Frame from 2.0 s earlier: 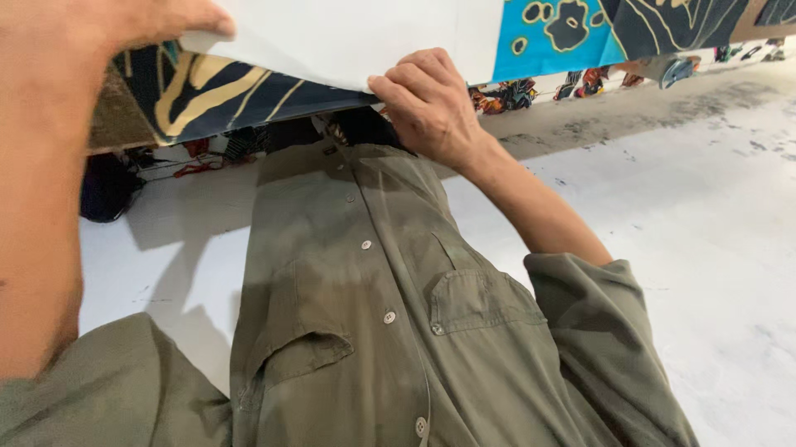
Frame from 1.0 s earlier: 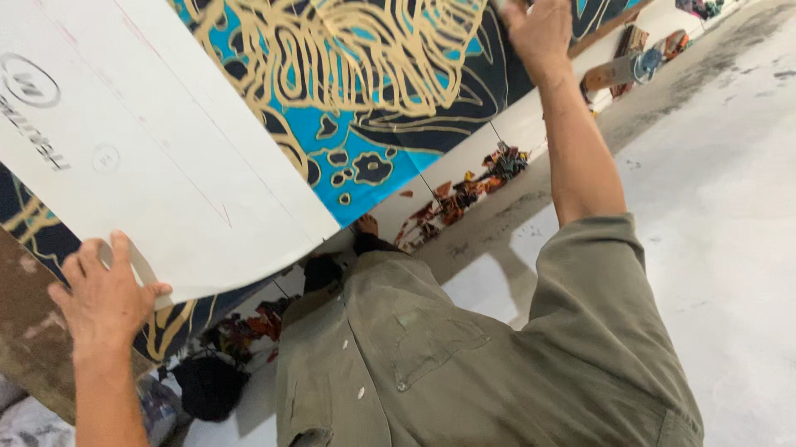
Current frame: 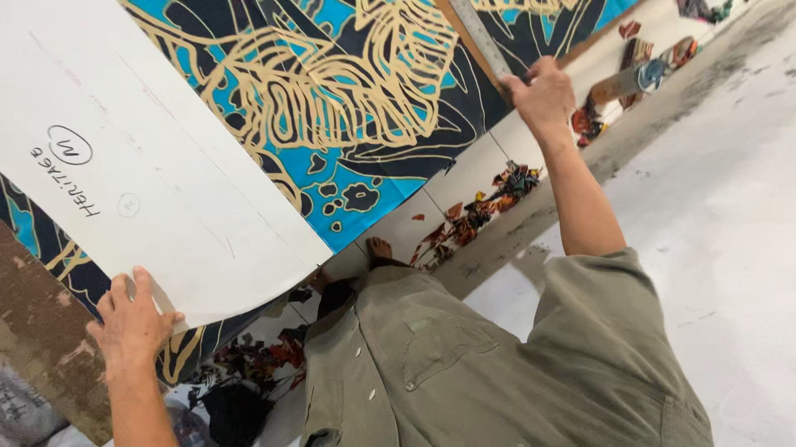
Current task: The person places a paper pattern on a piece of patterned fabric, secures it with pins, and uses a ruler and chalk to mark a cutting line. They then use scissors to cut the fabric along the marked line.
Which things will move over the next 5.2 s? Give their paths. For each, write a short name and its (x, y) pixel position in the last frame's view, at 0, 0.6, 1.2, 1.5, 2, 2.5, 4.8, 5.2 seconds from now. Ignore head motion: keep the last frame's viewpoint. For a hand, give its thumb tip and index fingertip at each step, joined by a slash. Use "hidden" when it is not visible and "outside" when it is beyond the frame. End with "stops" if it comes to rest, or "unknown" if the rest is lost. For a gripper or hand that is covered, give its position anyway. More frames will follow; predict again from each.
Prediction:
white paper pattern with curved hem: (118, 149) (140, 145) outside stops
long steel ruler: (479, 35) outside (105, 260) (35, 302) (82, 304) (134, 332) (43, 268) (114, 315)
left hand: (183, 315)/(141, 268) (185, 297)/(145, 256) (87, 154)/(122, 111) (81, 265)/(87, 245) (130, 284)/(140, 272) (154, 303)/(119, 276) (202, 319)/(144, 267) (209, 311)/(149, 261)
right hand: (503, 76)/(523, 80) (541, 46)/(542, 66) (288, 331)/(297, 328) (249, 378)/(256, 375) (258, 387)/(272, 387) (262, 391)/(274, 393) unknown

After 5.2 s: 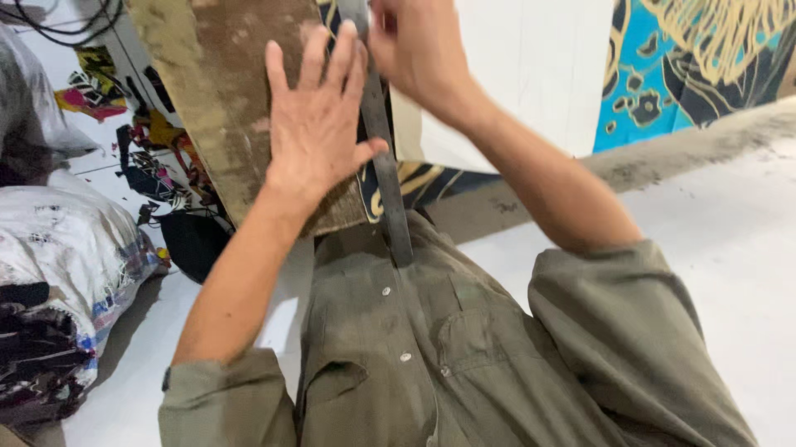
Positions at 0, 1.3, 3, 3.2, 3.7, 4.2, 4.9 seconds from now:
white paper pattern with curved hem: (529, 62) (545, 30) hidden hidden outside outside outside
long steel ruler: (374, 106) (356, 46) (356, 46) (356, 46) hidden hidden hidden
left hand: (382, 146)/(355, 42) (486, 184)/(469, 118) (682, 50)/(682, 21) (691, 58)/(691, 26) outside outside outside
right hand: (386, 51)/(391, 52) (714, 118)/(684, 124) unknown

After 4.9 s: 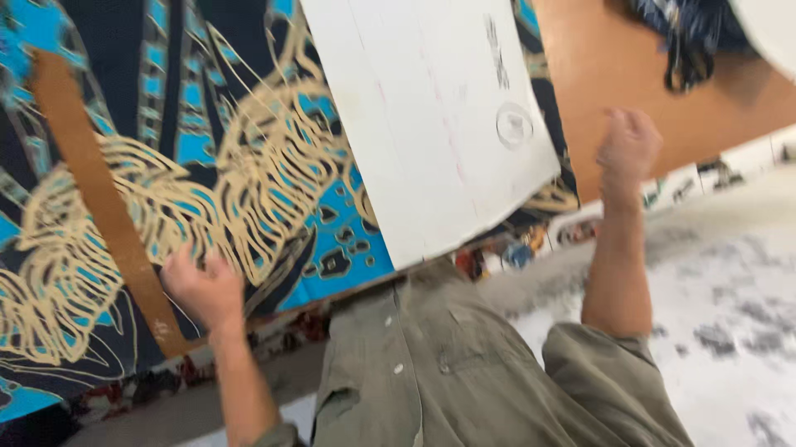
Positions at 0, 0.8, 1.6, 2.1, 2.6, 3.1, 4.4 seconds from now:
white paper pattern with pocket outline: (423, 106) (448, 202) (457, 214) (466, 194) (442, 103) (445, 109) (426, 56)
left hand: (212, 250)/(191, 240) (375, 198)/(364, 196) (373, 200)/(364, 212) (395, 196)/(375, 189) (397, 192)/(375, 188) (402, 199)/(379, 182) outside
right hand: (619, 111)/(612, 114) (558, 152)/(563, 153) unknown

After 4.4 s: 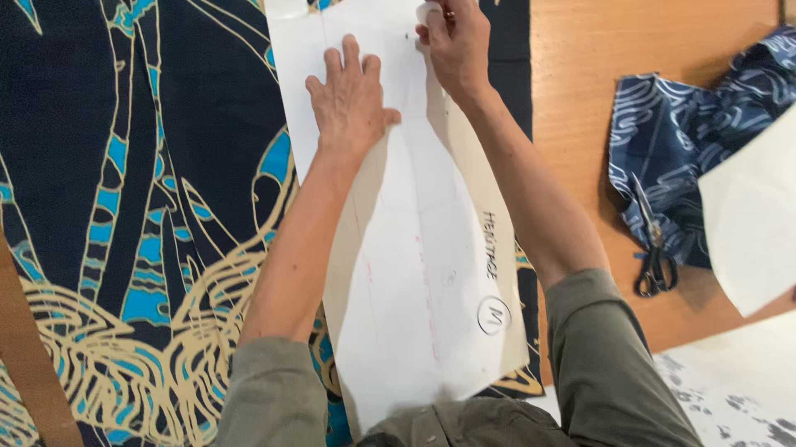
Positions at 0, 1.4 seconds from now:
left hand: (396, 119)/(369, 64) (340, 89)/(303, 40)
right hand: (436, 12)/(429, 5) (517, 48)/(501, 38)

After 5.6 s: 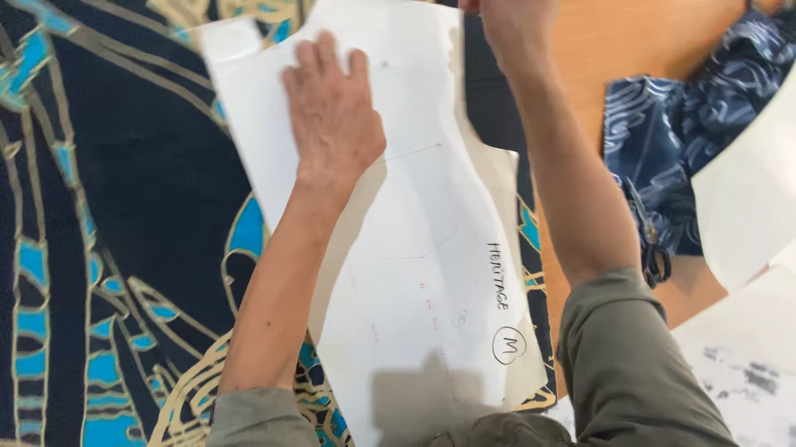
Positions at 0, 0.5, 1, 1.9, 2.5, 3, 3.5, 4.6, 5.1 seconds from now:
small white tailor's chalk: hidden hidden (460, 133) hidden hidden (454, 366) hidden hidden hidden
left hand: (355, 105)/(351, 56) (431, 109)/(435, 46) (435, 133)/(423, 79) (421, 122)/(406, 59) (125, 333)/(89, 328) (406, 383)/(396, 346) (371, 368)/(356, 325) (330, 375)/(294, 354) (356, 361)/(328, 341)

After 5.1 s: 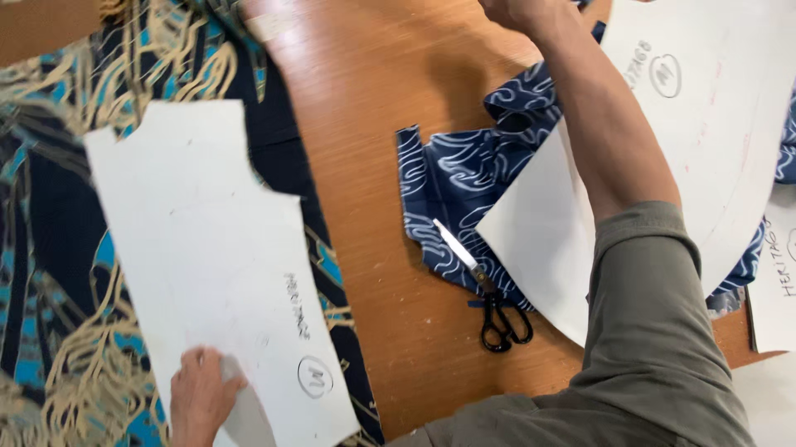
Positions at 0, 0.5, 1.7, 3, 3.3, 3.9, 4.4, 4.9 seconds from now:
long brown wooden ruler: hidden (161, 218) (99, 124) (122, 118) (147, 120) stops
left hand: (241, 381)/(217, 357) (78, 326)/(130, 293) (173, 132)/(129, 124) (193, 135)/(138, 122) (192, 137)/(135, 123) (199, 134)/(137, 123) (204, 130)/(139, 118) (209, 131)/(142, 113)

